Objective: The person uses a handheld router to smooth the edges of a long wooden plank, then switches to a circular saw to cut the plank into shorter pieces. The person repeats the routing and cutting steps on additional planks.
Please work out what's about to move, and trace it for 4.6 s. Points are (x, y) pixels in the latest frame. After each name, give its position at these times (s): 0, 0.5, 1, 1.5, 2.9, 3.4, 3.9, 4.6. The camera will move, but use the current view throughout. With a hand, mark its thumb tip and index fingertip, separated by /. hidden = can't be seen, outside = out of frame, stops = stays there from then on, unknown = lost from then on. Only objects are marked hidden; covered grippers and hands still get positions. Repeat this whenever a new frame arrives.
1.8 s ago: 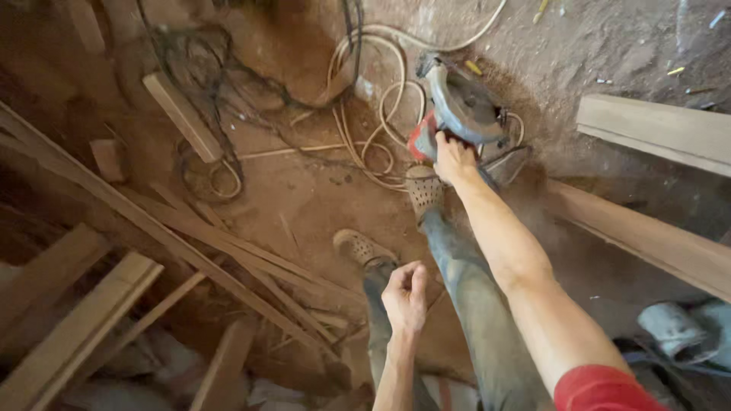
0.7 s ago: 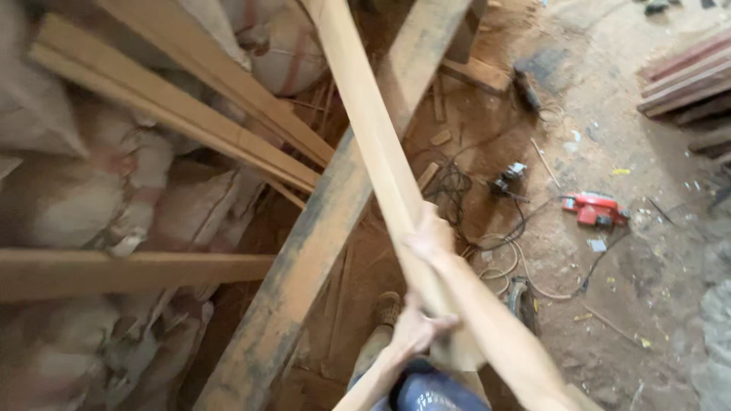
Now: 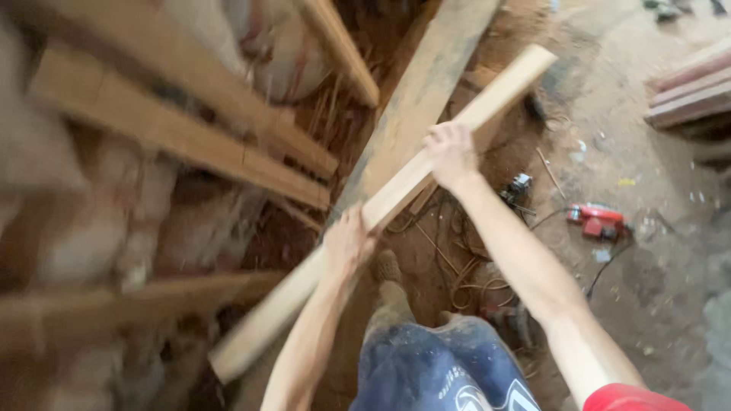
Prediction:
grey handheld router: (516, 190) (516, 190) (516, 190) (516, 190) (525, 265) (574, 276) (519, 232) (486, 105)
narrow pale wooden plank: (383, 208) (428, 139) (500, 245) (500, 245) (500, 245) (500, 245) (500, 245) (412, 143)
left hand: (379, 226)/(357, 197) (386, 219)/(348, 202) (496, 275)/(484, 261) (531, 266)/(518, 261) (533, 242)/(530, 232) (629, 267)/(571, 201) (577, 174)/(557, 170) (398, 198)/(382, 178)
right hand: (436, 154)/(430, 145) (456, 223)/(461, 208) (514, 246)/(515, 240) (552, 204)/(559, 197) (567, 342)/(553, 326) (633, 350)/(569, 296) (494, 253)/(499, 222) (447, 126)/(502, 94)

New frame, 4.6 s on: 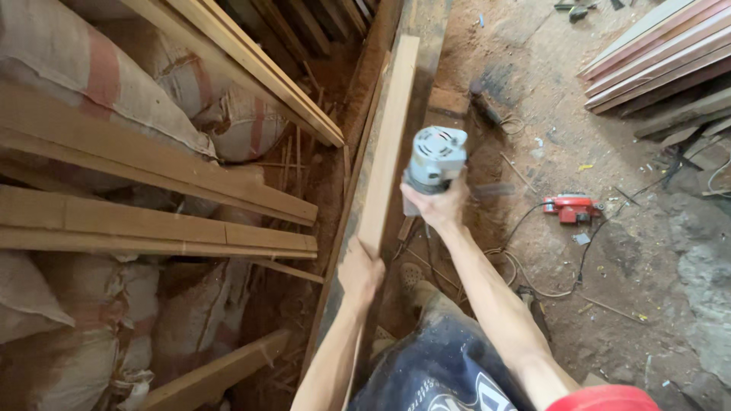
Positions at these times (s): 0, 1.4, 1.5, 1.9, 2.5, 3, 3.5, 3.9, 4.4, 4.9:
grey handheld router: (434, 166) (450, 82) (442, 120) (429, 211) (434, 170) (427, 98) (428, 176) (457, 88) (447, 71) (429, 174)
narrow pale wooden plank: (377, 205) (395, 177) (396, 172) (405, 161) (401, 183) (400, 175) (404, 166) (412, 161) (406, 170) (403, 177)
left hand: (373, 256)/(356, 239) (398, 223)/(373, 211) (393, 218)/(370, 206) (395, 219)/(378, 208) (407, 237)/(382, 215) (406, 234)/(380, 214) (411, 208)/(389, 184) (415, 219)/(389, 191) (411, 234)/(386, 213) (410, 228)/(386, 208)
right hand: (405, 187)/(445, 156) (413, 85)/(448, 69) (405, 123)/(430, 109) (396, 200)/(405, 187) (402, 156)/(418, 142) (404, 99)/(429, 80) (403, 160)/(422, 143) (423, 80)/(446, 62) (418, 68)/(446, 53) (400, 154)/(411, 140)

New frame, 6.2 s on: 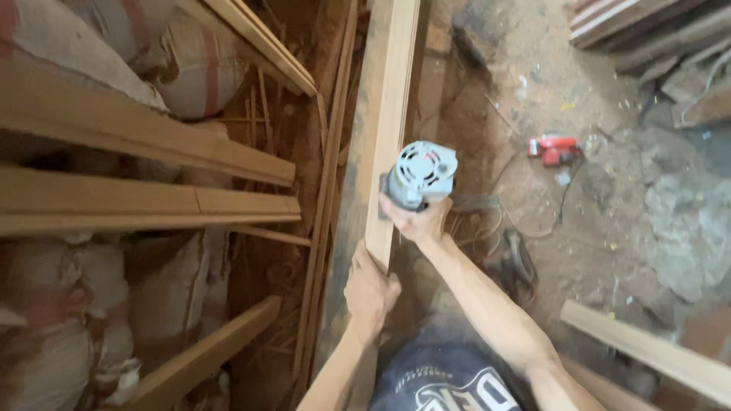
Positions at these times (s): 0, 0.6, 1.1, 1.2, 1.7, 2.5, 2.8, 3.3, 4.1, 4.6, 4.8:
grey handheld router: (419, 175) (418, 165) (430, 95) (429, 89) (404, 237) (408, 196) (410, 164) (408, 87) (400, 126) (384, 316) (388, 296)
narrow pale wooden plank: (383, 194) (378, 169) (386, 168) (385, 179) (378, 183) (381, 164) (384, 146) (376, 158) (368, 181) (362, 174) (360, 167)
left hand: (388, 271)/(357, 236) (396, 276)/(358, 243) (395, 276)/(362, 243) (393, 277)/(363, 245) (388, 309)/(353, 266) (388, 305)/(356, 262) (392, 307)/(356, 264) (386, 302)/(350, 263) (371, 268)/(351, 247) (344, 215)/(348, 201) (343, 218)/(345, 205)
right hand: (381, 197)/(398, 173) (376, 175)/(396, 152) (390, 113)/(418, 91) (389, 107)/(413, 89) (370, 253)/(388, 227) (374, 207)/(395, 185) (378, 175)/(398, 154) (375, 105)/(397, 82) (366, 152)/(387, 133) (356, 311)/(367, 301) (353, 289)/(364, 278)

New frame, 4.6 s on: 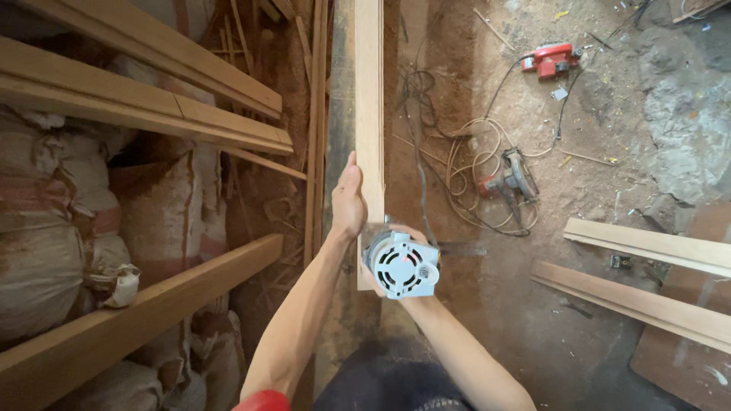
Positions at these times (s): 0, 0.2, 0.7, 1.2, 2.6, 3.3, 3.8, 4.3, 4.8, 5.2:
grey handheld router: (400, 264) (403, 244) (396, 198) (395, 108) (406, 186) (408, 214) (406, 106) (455, 77) (463, 229) (482, 235)
narrow pale wooden plank: (369, 126) (364, 116) (353, 97) (360, 100) (368, 156) (381, 127) (358, 46) (378, 79) (331, 192) (331, 192)
left hand: (354, 169)/(356, 155) (353, 172)/(354, 159) (349, 176)/(353, 163) (355, 187)/(358, 175) (356, 176)/(355, 160) (363, 196)/(364, 182) (389, 202)/(354, 162) (393, 199)/(360, 172) (463, 201)/(453, 191) (481, 201)/(469, 198)
right hand: (372, 261)/(382, 250) (368, 240)/(379, 229) (359, 207)/(375, 190) (359, 129)/(380, 103) (374, 209)/(392, 187) (377, 203)/(396, 182) (370, 121)/(393, 91) (420, 100)/(436, 80) (454, 260)/(460, 218) (476, 267)/(480, 230)

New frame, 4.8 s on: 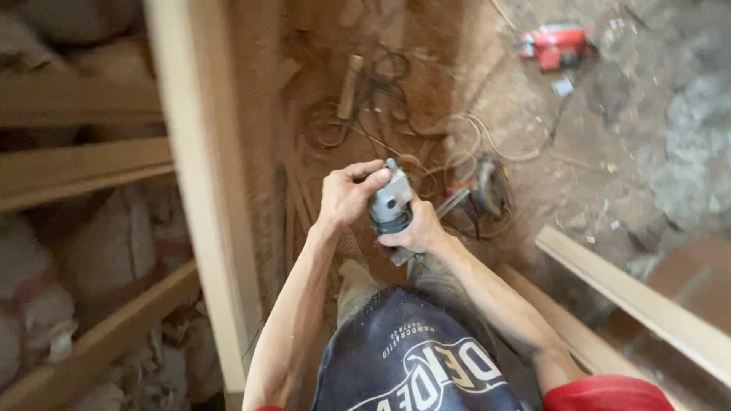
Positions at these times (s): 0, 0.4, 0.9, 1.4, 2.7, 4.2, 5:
grey handheld router: (392, 205) (417, 211) (451, 129) (422, 89) stops
narrow pale wooden plank: (203, 183) (203, 183) hidden hidden outside outside outside
wide wooden plank with a knot: (103, 337) (103, 337) (103, 337) (103, 337) (103, 337) outside outside
left hand: (386, 175)/(380, 163) (414, 174)/(405, 171) (417, 229)/(411, 229) (425, 224)/(422, 226) outside outside outside
right hand: (382, 239)/(392, 192) (408, 244)/(416, 205) (433, 132)/(434, 135) (425, 155)/(429, 159) (106, 309)/(126, 288) (110, 312)/(124, 308) (101, 309)/(117, 300)

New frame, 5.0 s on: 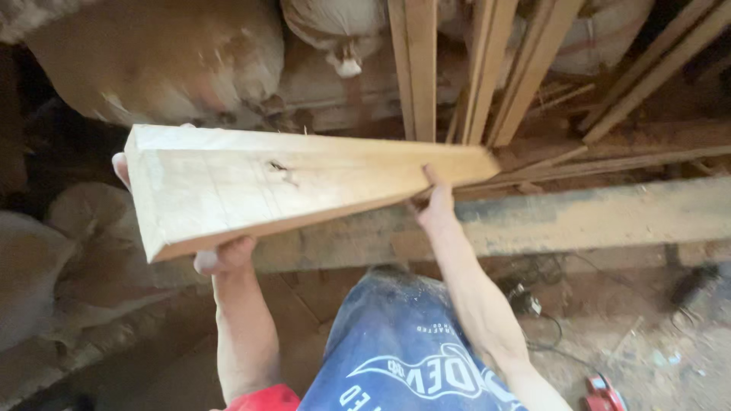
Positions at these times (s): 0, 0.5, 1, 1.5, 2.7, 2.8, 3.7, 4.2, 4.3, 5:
red and grey circular saw: outside outside outside outside outside outside outside outside outside (509, 401)
wide wooden plank with a knot: (314, 183) (495, 189) (582, 285) (608, 275) (608, 275) (608, 275) (608, 275) (654, 262) (646, 266) (613, 282)
left hand: (268, 244)/(153, 176) (324, 280)/(293, 253) (405, 321)/(390, 284) outside outside outside (456, 352)/(455, 346) (437, 283)/(442, 266) (440, 292)/(442, 269) (439, 298)/(436, 280)
right hand: (429, 169)/(425, 172) (530, 194)/(547, 195) (613, 330)/(633, 336) outside/(583, 404) outside outside outside outside/(557, 407) outside/(565, 405) outside

